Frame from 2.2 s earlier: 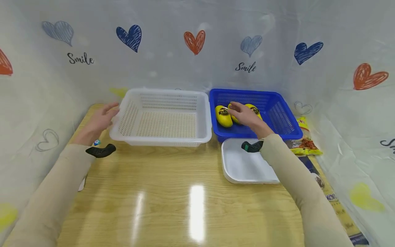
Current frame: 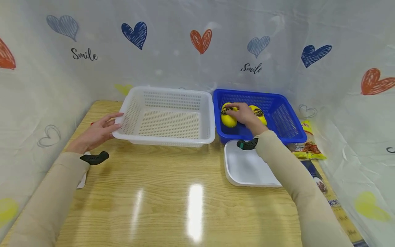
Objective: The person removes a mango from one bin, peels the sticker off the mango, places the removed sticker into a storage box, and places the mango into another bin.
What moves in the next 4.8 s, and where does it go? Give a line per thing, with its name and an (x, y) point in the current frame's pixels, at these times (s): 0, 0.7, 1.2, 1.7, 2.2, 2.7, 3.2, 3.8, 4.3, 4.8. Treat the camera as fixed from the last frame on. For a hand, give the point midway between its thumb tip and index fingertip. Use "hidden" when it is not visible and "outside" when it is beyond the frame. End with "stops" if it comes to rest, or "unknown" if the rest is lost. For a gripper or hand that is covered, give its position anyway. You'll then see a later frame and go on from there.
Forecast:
yellow mango: (229, 115) (204, 188) (189, 172) (195, 172) (189, 174) stops
round black and gold sticker: (227, 110) (201, 185) (188, 167) (197, 166) (190, 169) (190, 170) (200, 160) (242, 153) (236, 158) (234, 160)
left hand: (119, 120) (120, 120) (120, 120) (154, 143) (185, 168) (188, 171) stops
right hand: (225, 110) (200, 182) (187, 168) (195, 163) (194, 167) (194, 167) (202, 158) (242, 150) (235, 157) (233, 160)

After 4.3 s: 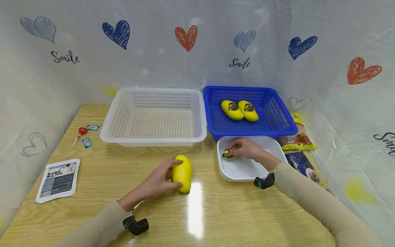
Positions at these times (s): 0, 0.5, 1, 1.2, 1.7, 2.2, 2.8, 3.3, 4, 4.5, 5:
yellow mango: (182, 174) (181, 174) (182, 174) (182, 174) (192, 178) (192, 177) (174, 137) (164, 124) (165, 128) stops
right hand: (227, 153) (225, 157) (228, 159) (228, 158) (203, 170) (189, 178) (169, 134) (158, 120) (166, 118) (228, 98) (233, 105)

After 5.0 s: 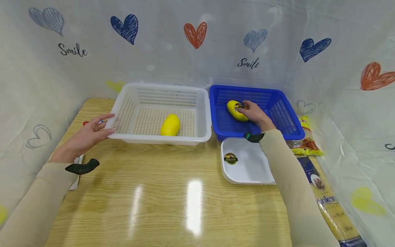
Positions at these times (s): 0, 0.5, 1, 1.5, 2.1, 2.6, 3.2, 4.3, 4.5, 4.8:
yellow mango: (238, 110) (234, 113) (235, 117) (237, 112) (204, 167) (185, 178) (178, 175) (182, 177) stops
round black and gold sticker: (239, 107) (230, 112) (231, 115) (234, 109) (201, 165) (182, 176) (175, 172) (181, 175) (183, 175) (197, 159)
left hand: (110, 122) (111, 122) (110, 122) (111, 122) (111, 124) (112, 124) (121, 127) (182, 174) stops
right hand: (239, 105) (232, 110) (231, 115) (232, 111) (202, 167) (182, 180) (178, 175) (186, 173) (185, 171) (201, 157)

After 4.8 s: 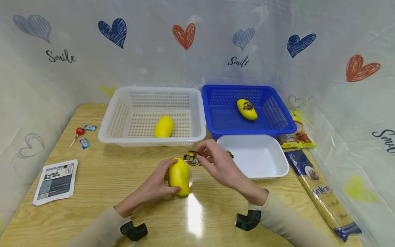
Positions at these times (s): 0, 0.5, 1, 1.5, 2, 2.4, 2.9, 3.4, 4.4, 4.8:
yellow mango: (179, 178) (179, 177) (180, 177) (180, 177) (180, 177) (181, 177) (184, 175) (180, 177) (179, 126) (176, 128)
round black and gold sticker: (193, 158) (238, 150) (241, 156) stops
left hand: (178, 175) (179, 174) (179, 174) (180, 174) (180, 174) (181, 174) (183, 174) (135, 137) (107, 130) (106, 130)
right hand: (196, 156) (236, 148) (239, 155) (239, 156) (238, 157) (224, 153) (186, 174) (176, 178) (172, 119) (168, 126)

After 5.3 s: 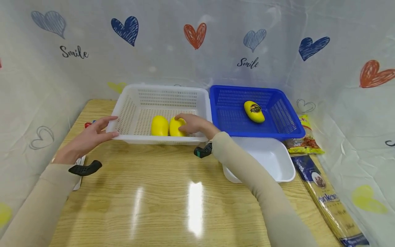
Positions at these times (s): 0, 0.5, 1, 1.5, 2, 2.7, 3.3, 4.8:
yellow mango: (254, 112) (254, 112) (254, 111) (251, 114) (250, 115) (250, 117) (241, 120) (190, 172)
round black and gold sticker: (256, 108) (256, 108) (255, 108) (252, 112) (246, 114) (246, 114) (239, 118) (189, 170)
right hand: (175, 123) (206, 118) (253, 103) (248, 107) (248, 112) (247, 117) (240, 122) (189, 172)

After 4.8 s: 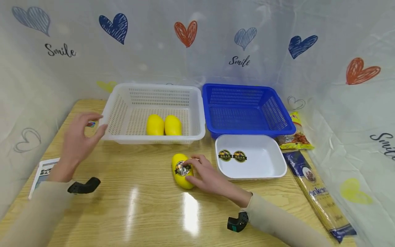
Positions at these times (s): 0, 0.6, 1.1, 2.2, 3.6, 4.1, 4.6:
round black and gold sticker: (182, 169) (184, 167) (180, 169) (227, 148) (254, 157) stops
left hand: (106, 122) (178, 173) (181, 171) (183, 171) (184, 172) (189, 173) (154, 155)
right hand: (183, 171) (194, 163) (187, 169) (225, 150) (249, 154) (197, 172) (181, 174)

